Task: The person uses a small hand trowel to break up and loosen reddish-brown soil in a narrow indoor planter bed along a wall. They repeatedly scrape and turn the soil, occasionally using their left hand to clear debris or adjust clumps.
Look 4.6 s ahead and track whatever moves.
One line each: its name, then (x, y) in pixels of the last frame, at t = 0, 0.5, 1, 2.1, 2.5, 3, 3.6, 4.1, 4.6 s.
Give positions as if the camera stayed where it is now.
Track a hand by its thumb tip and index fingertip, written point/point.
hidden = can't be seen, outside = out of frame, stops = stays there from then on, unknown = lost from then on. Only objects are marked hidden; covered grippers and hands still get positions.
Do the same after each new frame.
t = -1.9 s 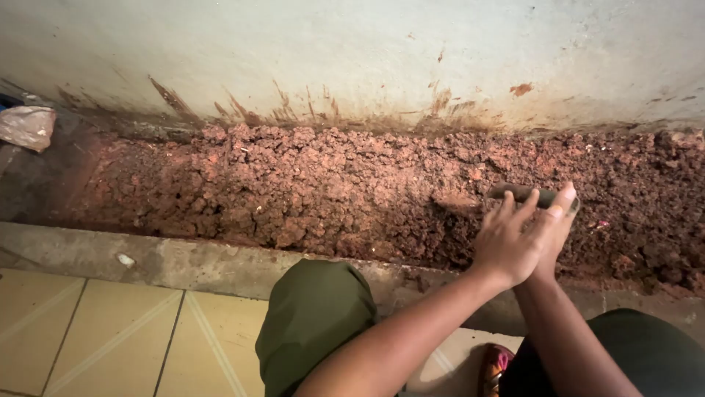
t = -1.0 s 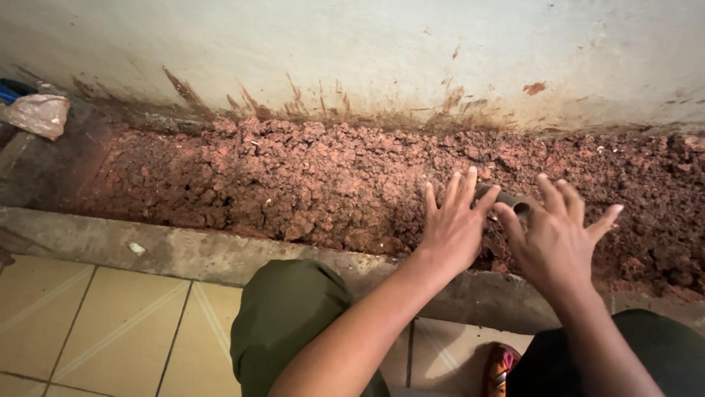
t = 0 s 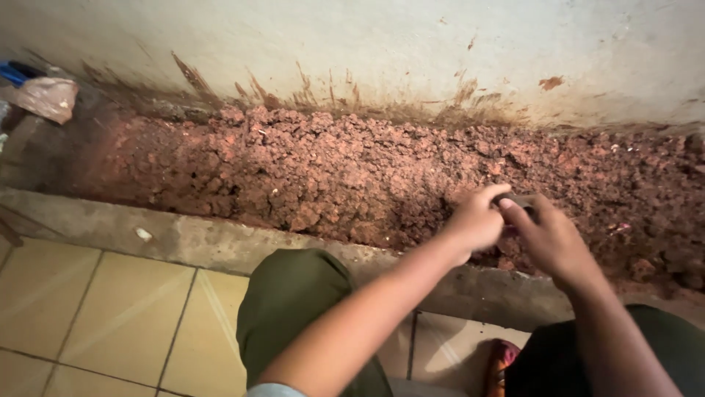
small hand trowel with dark handle: (498, 201) (488, 232) (613, 223) (579, 221) (591, 218) (457, 187) (567, 200) (464, 184) (558, 197)
left hand: (496, 214)/(511, 185) (489, 196)/(480, 188) (518, 186)/(513, 182) (500, 195)/(494, 195) (487, 200)/(484, 200) (475, 191)/(468, 190) (487, 199)/(478, 198) (470, 194)/(463, 193) (472, 196)/(467, 198)
right hand: (506, 204)/(508, 209) (479, 242)/(476, 247) (594, 239)/(605, 255) (574, 269)/(590, 259) (574, 259)/(593, 246) (468, 244)/(472, 218) (543, 235)/(566, 223) (467, 235)/(472, 219) (548, 229)/(563, 235)

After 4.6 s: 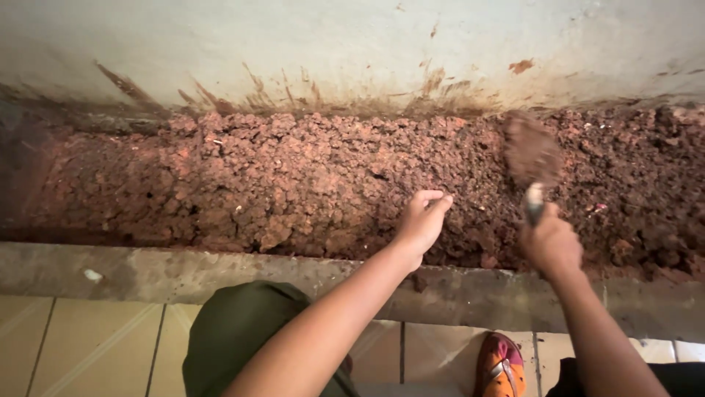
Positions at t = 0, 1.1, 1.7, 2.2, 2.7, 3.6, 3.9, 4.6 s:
small hand trowel with dark handle: (535, 185) (469, 185) (518, 186) (491, 186) (486, 177) (480, 184) (427, 189) (373, 186)
left hand: (448, 197)/(444, 197) (429, 191)/(422, 189) (430, 197)/(423, 194) (437, 209)/(428, 207) (439, 213)/(431, 212) (456, 214)/(448, 226) (437, 211)/(428, 229) (386, 217)/(385, 229)
right hand: (528, 219)/(543, 223) (476, 239)/(490, 223) (497, 217)/(512, 209) (475, 232)/(496, 216) (485, 224)/(501, 209) (464, 217)/(477, 206) (429, 224)/(439, 212) (385, 230)/(396, 205)

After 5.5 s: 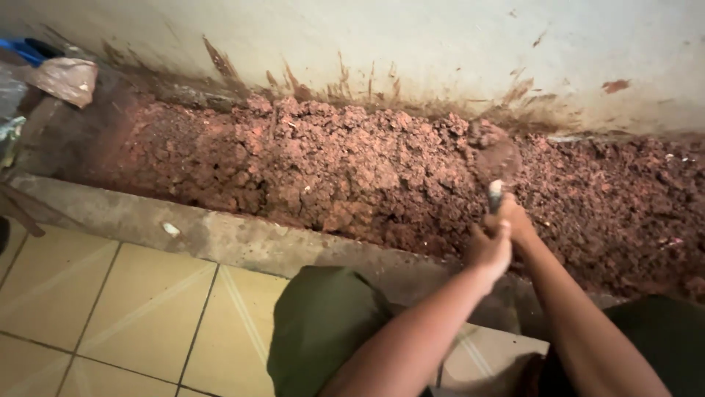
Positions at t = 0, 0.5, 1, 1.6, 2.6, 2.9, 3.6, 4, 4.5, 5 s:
small hand trowel with dark handle: (496, 184) (434, 179) (350, 181) (421, 194) (500, 200) (502, 199) (509, 195) (557, 189) (553, 206) (581, 210)
left hand: (508, 218)/(484, 222) (446, 199)/(431, 215) (384, 212)/(376, 224) (434, 204)/(422, 225) (536, 230)/(538, 244) (536, 233)/(535, 242) (519, 232)/(513, 236) (527, 237)/(519, 241) (536, 236)/(523, 237) (575, 230)/(563, 233)
right hand: (486, 216)/(496, 207) (431, 216)/(443, 198) (375, 220)/(375, 203) (433, 214)/(439, 199) (533, 244)/(539, 223) (541, 237)/(538, 226) (527, 227)/(535, 216) (565, 221)/(570, 224) (558, 235)/(572, 240) (604, 241)/(608, 257)

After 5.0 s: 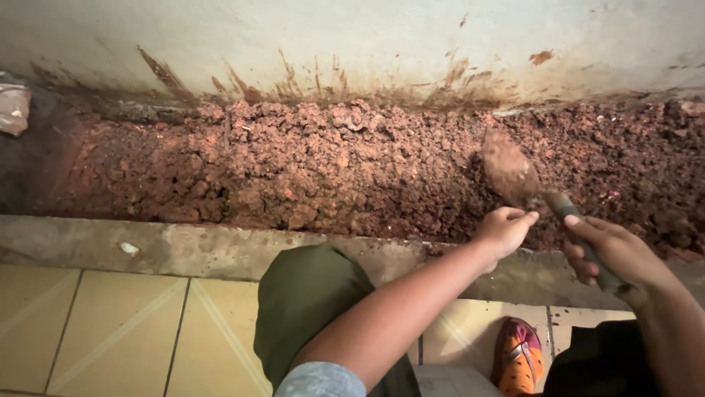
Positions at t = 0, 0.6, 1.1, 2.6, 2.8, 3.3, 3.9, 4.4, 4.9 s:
small hand trowel with dark handle: (541, 194) (515, 206) (510, 206) (507, 220) (548, 217) (633, 300) (652, 294) (671, 328) outside
left hand: (538, 214)/(528, 217) (567, 210)/(543, 223) (522, 223)/(511, 228) (521, 246)/(514, 248) (529, 251)/(521, 252) (641, 316)/(674, 299) (686, 295)/(691, 279) outside outside
right hand: (565, 221)/(571, 236) (528, 229)/(521, 239) (510, 236)/(511, 237) (519, 264)/(533, 261) (556, 252)/(552, 263) (662, 318)/(653, 330) (669, 316)/(669, 322) outside/(704, 355) outside

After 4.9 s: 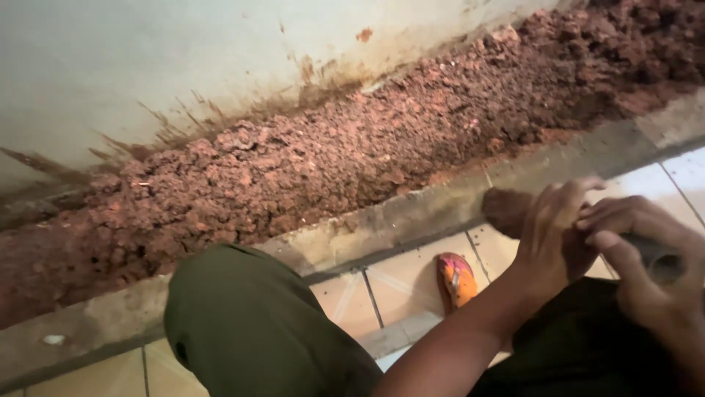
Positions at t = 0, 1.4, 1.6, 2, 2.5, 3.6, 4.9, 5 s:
small hand trowel with dark handle: (567, 229) (418, 224) (420, 229) (425, 240) (453, 257) (389, 246) (506, 150) (522, 146)
left hand: (611, 227)/(603, 189) (439, 247)/(439, 265) (442, 252)/(443, 271) (449, 268)/(454, 283) (490, 288)/(488, 315) (429, 255)/(432, 266) (537, 173)/(547, 178) (557, 175)/(566, 173)
right hand: (602, 231)/(589, 244) (447, 292)/(451, 260) (457, 307)/(456, 264) (462, 313)/(463, 283) (509, 350)/(504, 335) (451, 280)/(444, 262) (537, 179)/(545, 176) (562, 176)/(567, 170)

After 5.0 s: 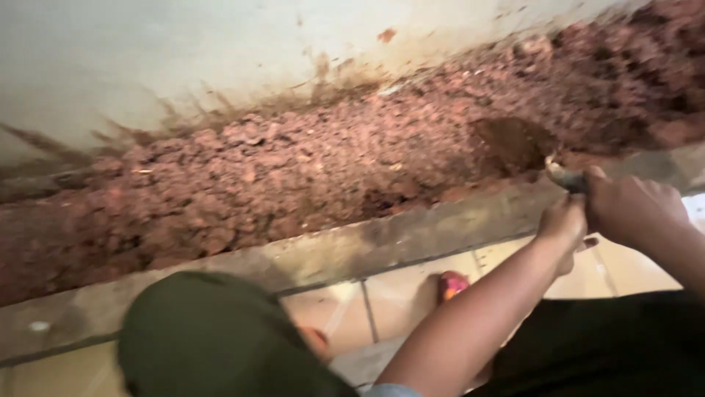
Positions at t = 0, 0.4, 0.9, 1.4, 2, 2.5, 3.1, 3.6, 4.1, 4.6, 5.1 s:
small hand trowel with dark handle: (551, 163) (554, 163) (541, 160) (501, 159) (447, 159) (465, 192) (496, 192) (522, 188) (503, 232) (529, 243) (488, 202)
left hand: (586, 198)/(596, 197) (579, 174)/(609, 181) (559, 152)/(596, 138) (521, 151)/(548, 151) (489, 168)/(490, 167) (499, 199)/(512, 199) (527, 201)/(545, 201) (545, 207)/(556, 209) (520, 265)/(525, 278) (542, 270)/(547, 284) (505, 202)/(510, 216)
right hand: (594, 202)/(599, 195) (590, 175)/(589, 163) (572, 169)/(575, 159) (528, 170)/(530, 164) (494, 188)/(498, 184) (510, 218)/(500, 192) (545, 222)/(533, 191) (555, 236)/(560, 224) (543, 309)/(533, 271) (544, 313)/(537, 296) (505, 219)/(498, 237)

